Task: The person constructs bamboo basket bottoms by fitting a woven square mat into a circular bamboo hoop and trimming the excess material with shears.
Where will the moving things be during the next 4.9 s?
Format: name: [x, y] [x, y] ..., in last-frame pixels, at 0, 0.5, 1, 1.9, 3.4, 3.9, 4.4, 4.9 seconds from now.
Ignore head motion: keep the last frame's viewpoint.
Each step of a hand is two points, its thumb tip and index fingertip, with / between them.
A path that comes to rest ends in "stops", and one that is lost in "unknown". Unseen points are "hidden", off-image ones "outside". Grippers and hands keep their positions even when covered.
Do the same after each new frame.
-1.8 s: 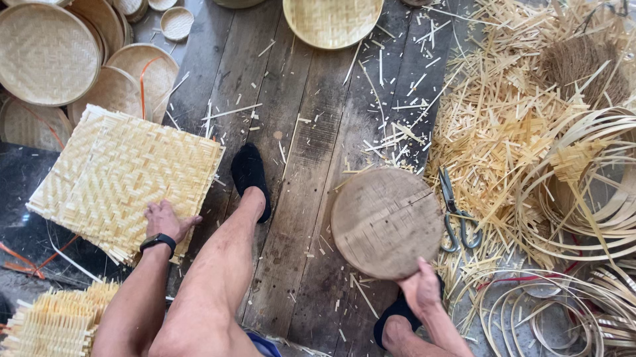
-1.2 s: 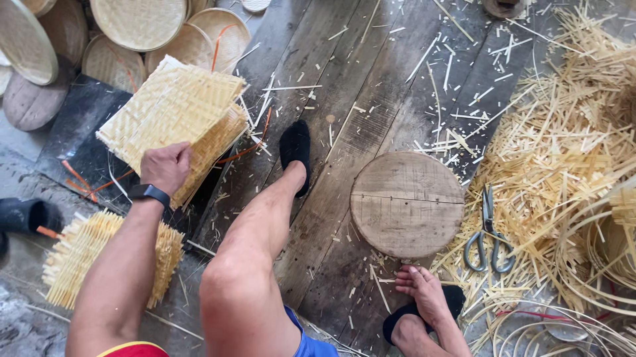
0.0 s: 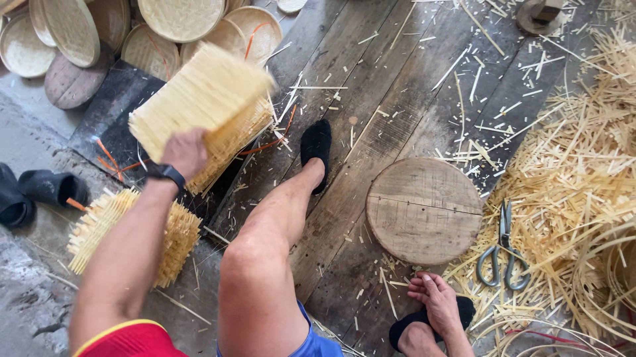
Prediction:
woven bamboo mat: [204, 102] [199, 24] [413, 212] [423, 208] [408, 207] [405, 201] [407, 203] [408, 209]
left hand: [197, 139]/[206, 136] [199, 80]/[210, 60] [374, 261]/[391, 255] [377, 189]/[370, 186] [377, 187]/[370, 180] [372, 184]/[364, 175] [377, 184]/[368, 177] [379, 187]/[369, 179]
right hand: [427, 276]/[418, 274] [432, 279]/[423, 276] [472, 262]/[476, 258] [416, 236]/[433, 211] outside outside outside outside

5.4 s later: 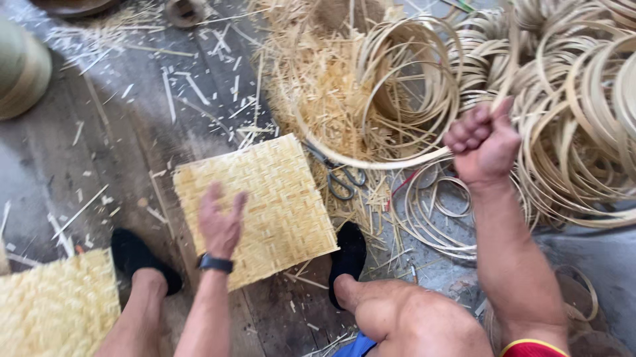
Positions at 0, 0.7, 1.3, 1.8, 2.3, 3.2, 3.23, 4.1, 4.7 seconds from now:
bamboo hoop: [402, 79] [256, 198] [306, 285] [302, 271] [229, 194] [231, 196] [231, 196] [245, 212] [246, 210]
left hand: [243, 193]/[217, 181] [233, 199]/[243, 204] [184, 192]/[221, 246] [176, 200]/[218, 240] [119, 214]/[148, 213] [138, 222]/[158, 229] [137, 223]/[158, 229] [193, 237]/[185, 237] [198, 239]/[193, 241]
right hand: [515, 96]/[483, 121] [278, 207]/[273, 188] [221, 232]/[260, 207] [218, 231]/[252, 209] [309, 127]/[298, 150] [308, 138]/[307, 163] [306, 140]/[303, 164] [296, 192]/[299, 182] [295, 188]/[300, 183]

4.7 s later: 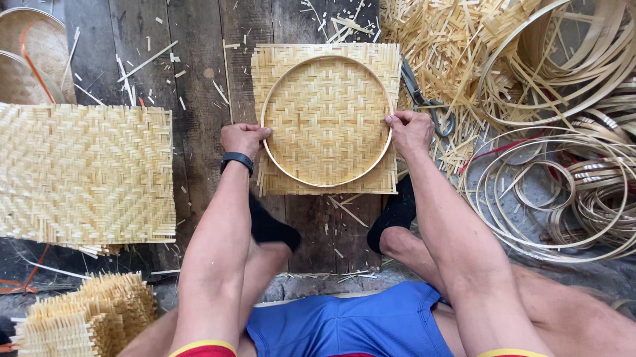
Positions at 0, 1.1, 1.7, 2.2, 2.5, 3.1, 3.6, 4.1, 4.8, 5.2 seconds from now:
left hand: [268, 131]/[262, 131] [269, 131]/[260, 130] [324, 50]/[321, 48] [327, 54]/[327, 54] [327, 47]/[316, 63] [325, 55]/[314, 70] [277, 54]/[270, 56] [272, 85]/[276, 119] [249, 119]/[244, 127] [266, 112]/[268, 125]
right hand: [389, 118]/[395, 114] [376, 127]/[391, 108] [300, 179]/[300, 143] [319, 94]/[332, 80] [340, 55]/[338, 61] [366, 69]/[363, 87] [286, 58]/[298, 73] [285, 59]/[317, 72] [457, 129]/[476, 122] [403, 120]/[406, 122]

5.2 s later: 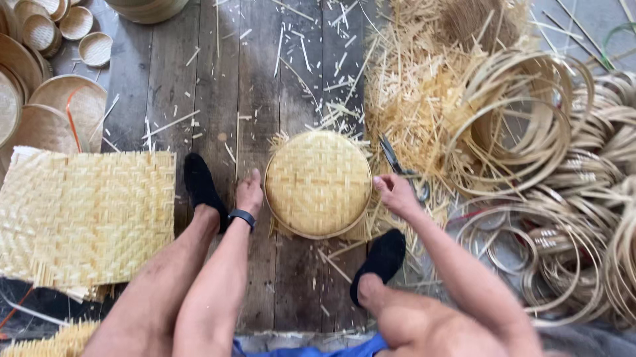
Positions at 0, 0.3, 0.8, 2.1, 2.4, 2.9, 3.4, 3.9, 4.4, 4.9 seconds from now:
round wooden mold: hidden hidden [324, 190] [307, 187] [309, 186] [311, 184] [311, 188] stops
bamboo hoop: [318, 185] [317, 182] [331, 179] [312, 177] [315, 177] [318, 174] [320, 178] stops
metal shears: [397, 167] [397, 167] [397, 167] [372, 192] [366, 183] [361, 176] [359, 173] [357, 171] [364, 176] [357, 174]
left hand: [255, 172]/[257, 184] [248, 181]/[259, 183] [255, 163]/[276, 164] [338, 199]/[325, 165] [340, 205]/[331, 168] [335, 213]/[337, 174] [325, 221]/[342, 189] [345, 204]/[324, 174] [338, 216]/[327, 181] [328, 228]/[330, 192]
right hand: [375, 179]/[379, 181] [381, 168]/[366, 177] [386, 176]/[373, 175] [371, 201]/[387, 210] [368, 188]/[385, 183] [365, 180]/[382, 177] [373, 184]/[382, 182] [372, 187]/[381, 175] [370, 180]/[382, 172] [367, 178]/[381, 180]

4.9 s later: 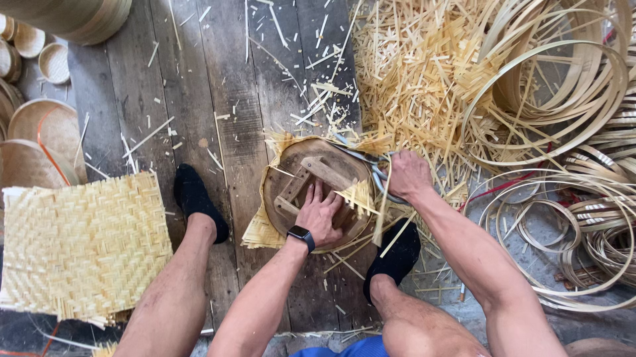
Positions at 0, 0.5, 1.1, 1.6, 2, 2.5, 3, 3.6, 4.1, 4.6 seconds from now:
metal shears: [372, 163] [373, 162] [374, 170] [375, 168] [367, 159] [363, 160] [365, 163] [376, 174] [377, 176] [370, 170]
left hand: [339, 233]/[339, 191] [325, 239]/[338, 201] [354, 210]/[320, 176] [346, 221]/[326, 176] [336, 231]/[332, 184] [350, 191]/[308, 174] [354, 209]/[322, 175] [344, 228]/[330, 182] [331, 240]/[334, 193] [322, 238]/[338, 204]
right hand: [384, 168]/[401, 168] [391, 169]/[403, 161] [395, 179]/[403, 180] [392, 173]/[400, 172] [379, 166]/[393, 161] [373, 168]/[392, 164] [379, 166]/[395, 162] [386, 171]/[400, 167] [380, 172]/[400, 167] [381, 172]/[385, 159]

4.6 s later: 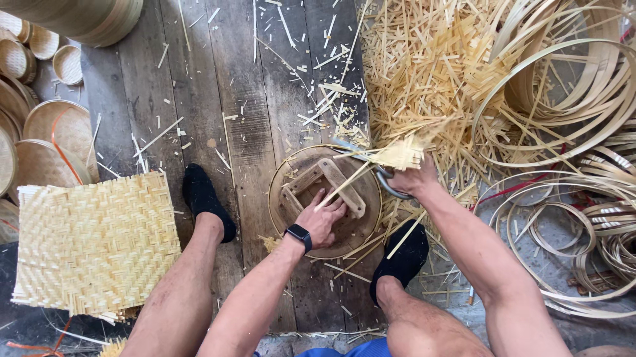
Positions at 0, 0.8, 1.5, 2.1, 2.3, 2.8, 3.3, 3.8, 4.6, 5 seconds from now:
round wooden mold: [325, 201] [324, 204] [326, 200] [323, 199] [322, 200] [319, 203] [323, 199] [329, 173] [331, 165] [379, 200]
woven bamboo mat: hidden hidden hidden hidden hidden hidden hidden hidden [317, 148] [313, 186]
bamboo hoop: [325, 201] [324, 204] [324, 198] [321, 199] [321, 200] [319, 203] [323, 199] [329, 173] [319, 153] [313, 187]
metal shears: [378, 169] [394, 141] [418, 168] stops
left hand: [329, 236]/[346, 203] [327, 238]/[346, 212] [341, 145]/[338, 139] [355, 150]/[346, 148] [324, 134]/[315, 147] [277, 172]/[271, 173] [271, 211]/[272, 215] [313, 228]/[310, 228] [292, 203]/[278, 186] [293, 216]/[264, 171]
right hand: [389, 170]/[393, 157] [400, 155]/[420, 159] [412, 197]/[438, 174] [371, 191]/[377, 192] [368, 200]/[377, 199] [369, 218]/[375, 215] [373, 213]/[376, 207] [378, 195]/[383, 195] [327, 176]/[326, 159] [415, 198]/[391, 184]

